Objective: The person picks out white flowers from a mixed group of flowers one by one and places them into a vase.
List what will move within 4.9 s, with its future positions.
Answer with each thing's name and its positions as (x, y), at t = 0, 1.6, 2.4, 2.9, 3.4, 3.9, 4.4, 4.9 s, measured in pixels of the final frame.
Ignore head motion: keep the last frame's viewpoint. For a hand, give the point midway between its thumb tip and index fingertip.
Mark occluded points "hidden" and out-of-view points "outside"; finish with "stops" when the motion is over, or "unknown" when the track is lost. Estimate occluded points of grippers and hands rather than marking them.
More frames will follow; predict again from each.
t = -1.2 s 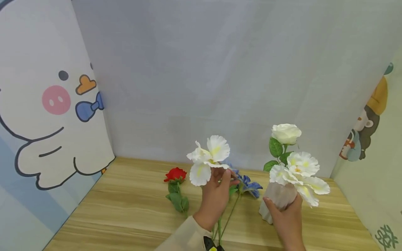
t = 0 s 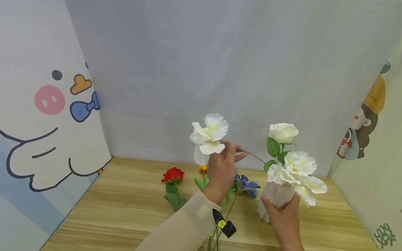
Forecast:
white iris flower: (210, 139) (248, 149) (265, 155) (277, 159) (272, 158) stops
left hand: (234, 146) (260, 160) unknown

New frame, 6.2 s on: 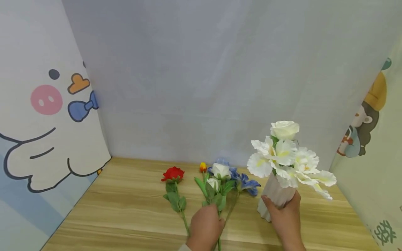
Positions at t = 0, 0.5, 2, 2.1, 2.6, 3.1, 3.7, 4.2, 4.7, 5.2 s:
large white rose with leafy stem: (220, 172) (221, 172) (223, 157) (223, 154) (215, 146) (206, 142) (181, 149) (169, 155) (154, 167) (165, 154)
left hand: (217, 213) (217, 213) (217, 200) (218, 199) (219, 198) (221, 194) (222, 186) (225, 176) (224, 168) (235, 162)

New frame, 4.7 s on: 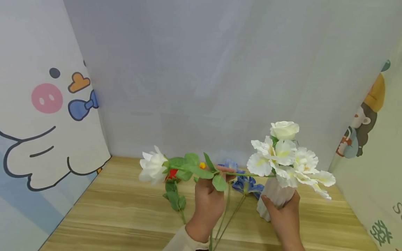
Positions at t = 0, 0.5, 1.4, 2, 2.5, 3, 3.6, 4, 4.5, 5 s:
large white rose with leafy stem: (154, 166) (165, 153) (203, 137) (220, 130) (239, 118) (247, 130) (264, 135) (262, 134) (266, 130) (267, 128)
left hand: (224, 168) (235, 161) (252, 161) (256, 162) (262, 159) (268, 167) (272, 171) (263, 162) (271, 160) (273, 157)

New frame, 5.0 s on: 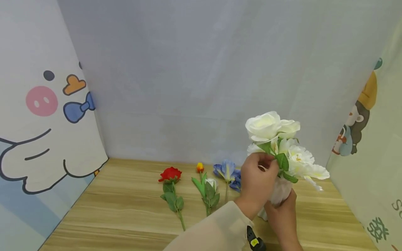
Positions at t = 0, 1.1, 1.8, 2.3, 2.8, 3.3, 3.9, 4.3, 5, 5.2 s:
large white rose with leafy stem: (264, 128) (273, 140) (268, 139) (271, 144) stops
small white rose with dark leaves: (210, 184) (210, 184) (210, 184) (210, 184) (210, 184) (210, 184) (212, 182) (212, 184) (214, 174) (207, 170)
left hand: (269, 157) (271, 168) (268, 168) (248, 173) (215, 184) (212, 198) (210, 211) (207, 212) (211, 206) (211, 203)

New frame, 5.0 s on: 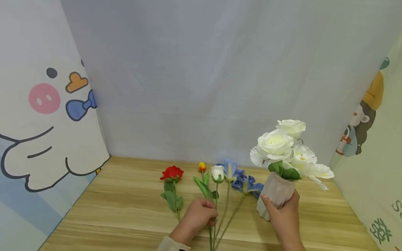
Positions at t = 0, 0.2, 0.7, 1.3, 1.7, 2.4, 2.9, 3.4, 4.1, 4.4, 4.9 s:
small white rose with dark leaves: (217, 174) (210, 170) (209, 166) (201, 157) (194, 164) (206, 174) (232, 162) (254, 156) (284, 156) (283, 149) (298, 145)
left hand: (213, 206) (213, 203) (216, 198) (227, 187) (234, 179) (245, 175) (258, 172) (273, 173) (280, 167) (281, 168) (282, 170)

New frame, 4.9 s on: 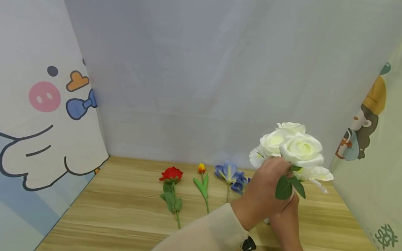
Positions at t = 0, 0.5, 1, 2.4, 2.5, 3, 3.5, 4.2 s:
small white rose with dark leaves: (301, 151) (297, 154) (293, 156) (288, 151) (288, 151) (300, 164) stops
right hand: (262, 184) (265, 187) (267, 188) (265, 187) (266, 188) (271, 190) (264, 187) (269, 189)

